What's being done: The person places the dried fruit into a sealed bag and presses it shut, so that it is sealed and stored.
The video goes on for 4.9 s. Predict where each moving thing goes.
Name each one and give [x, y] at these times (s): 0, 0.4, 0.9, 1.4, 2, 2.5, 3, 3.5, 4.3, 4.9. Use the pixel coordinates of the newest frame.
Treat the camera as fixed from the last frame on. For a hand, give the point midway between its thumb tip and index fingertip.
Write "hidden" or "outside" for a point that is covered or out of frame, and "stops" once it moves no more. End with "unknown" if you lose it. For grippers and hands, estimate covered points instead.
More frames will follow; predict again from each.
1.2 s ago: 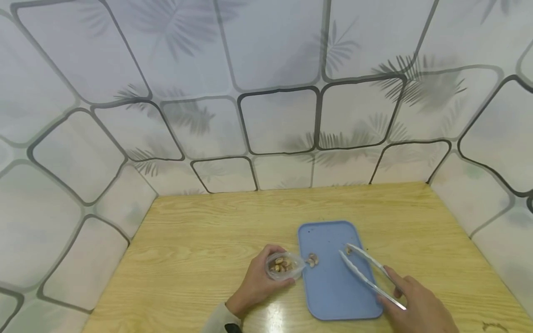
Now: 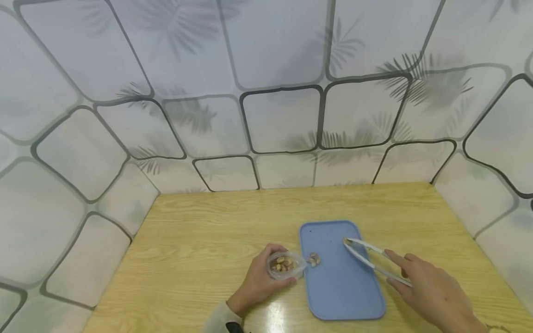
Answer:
metal tongs: [384, 262] [373, 260] [354, 263] [337, 271] [331, 272] [341, 271] [350, 274] [352, 277] stops
dried fruit piece: [348, 242] [335, 240] [316, 244] [297, 254] [290, 260] hidden hidden hidden hidden hidden
right hand: [385, 266] [373, 264] [357, 269] [338, 276] [335, 280] [344, 278] [353, 281] [355, 283] stops

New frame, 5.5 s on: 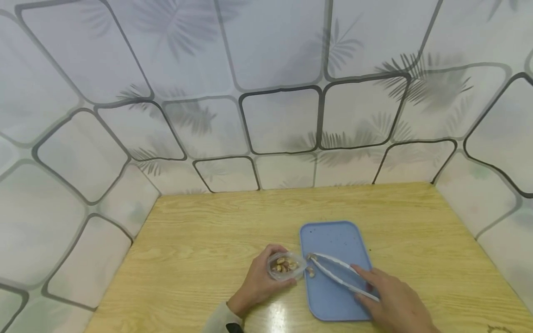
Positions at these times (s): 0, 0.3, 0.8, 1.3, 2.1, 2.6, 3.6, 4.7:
metal tongs: [350, 277] [352, 271] [342, 270] [327, 275] [316, 277] [332, 277] [351, 288] [349, 293]
small clump of dried fruit: [311, 256] [312, 248] [300, 249] [284, 258] [279, 261] hidden hidden hidden
right hand: [351, 281] [353, 275] [345, 276] [329, 280] [320, 282] [335, 282] [354, 294] [351, 300]

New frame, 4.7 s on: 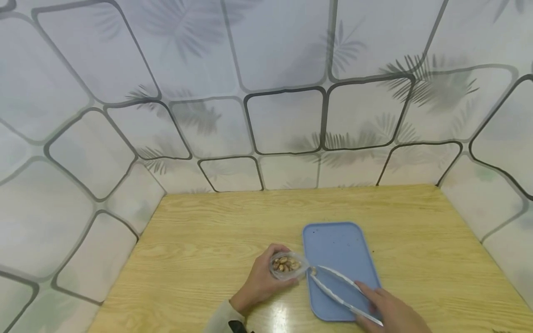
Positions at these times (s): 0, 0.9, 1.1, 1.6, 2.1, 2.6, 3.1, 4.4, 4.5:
metal tongs: [351, 293] [350, 288] [351, 283] [342, 276] [326, 276] [326, 277] [351, 265] [405, 257] [405, 257]
dried fruit piece: [314, 272] [316, 268] [317, 262] [305, 256] [289, 260] hidden hidden hidden hidden
right hand: [354, 300] [351, 295] [354, 291] [344, 283] [328, 283] [328, 282] [353, 270] [408, 253] [411, 250]

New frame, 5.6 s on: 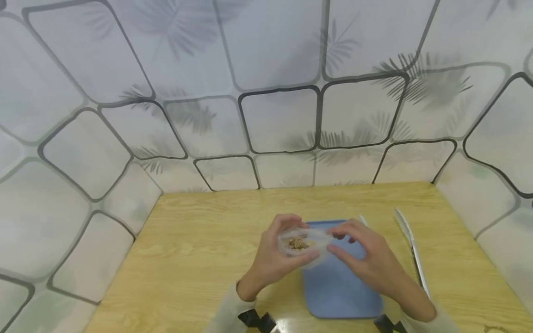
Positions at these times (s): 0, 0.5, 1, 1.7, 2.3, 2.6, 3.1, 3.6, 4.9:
clear plastic zip bag: [303, 246] [302, 250] [306, 251] [311, 240] [316, 240] [315, 242] [312, 244] [318, 245] [322, 253]
left hand: [308, 237] [307, 242] [306, 242] [292, 243] [297, 246] [298, 246] [298, 245] [301, 252] [303, 260]
right hand: [328, 242] [327, 249] [336, 245] [340, 237] [344, 232] [342, 232] [342, 233] [346, 229] [348, 231]

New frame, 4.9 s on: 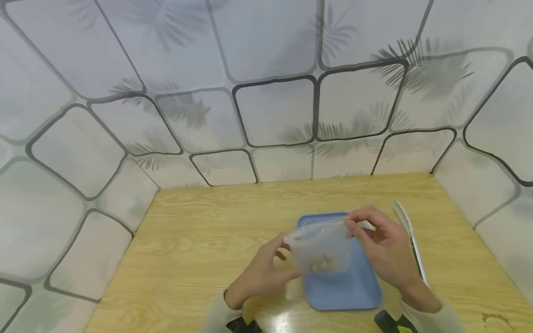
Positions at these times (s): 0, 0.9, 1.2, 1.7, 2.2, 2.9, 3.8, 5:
clear plastic zip bag: [321, 247] [310, 246] [309, 247] [301, 242] [297, 241] [294, 241] [297, 242] [311, 258]
left hand: [302, 255] [279, 234] [278, 234] [267, 230] [261, 226] [256, 221] [260, 226] [287, 245]
right hand: [347, 225] [341, 227] [339, 228] [321, 252] [321, 266] [327, 266] [328, 275] [326, 245]

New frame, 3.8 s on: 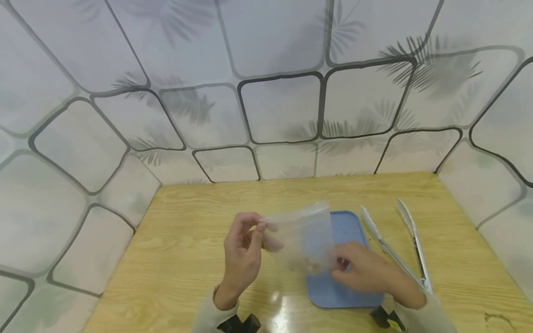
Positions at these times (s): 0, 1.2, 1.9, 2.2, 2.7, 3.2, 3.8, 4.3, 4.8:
clear plastic zip bag: [301, 240] [316, 256] [317, 261] [315, 262] [314, 267] [313, 276] [314, 295] [316, 317] [310, 326]
left hand: [265, 224] [291, 243] [293, 244] [298, 248] [303, 252] [311, 260] [309, 284] [286, 311] [262, 320]
right hand: [332, 274] [331, 244] [330, 248] [326, 252] [324, 253] [315, 261] [316, 284] [345, 308] [348, 315]

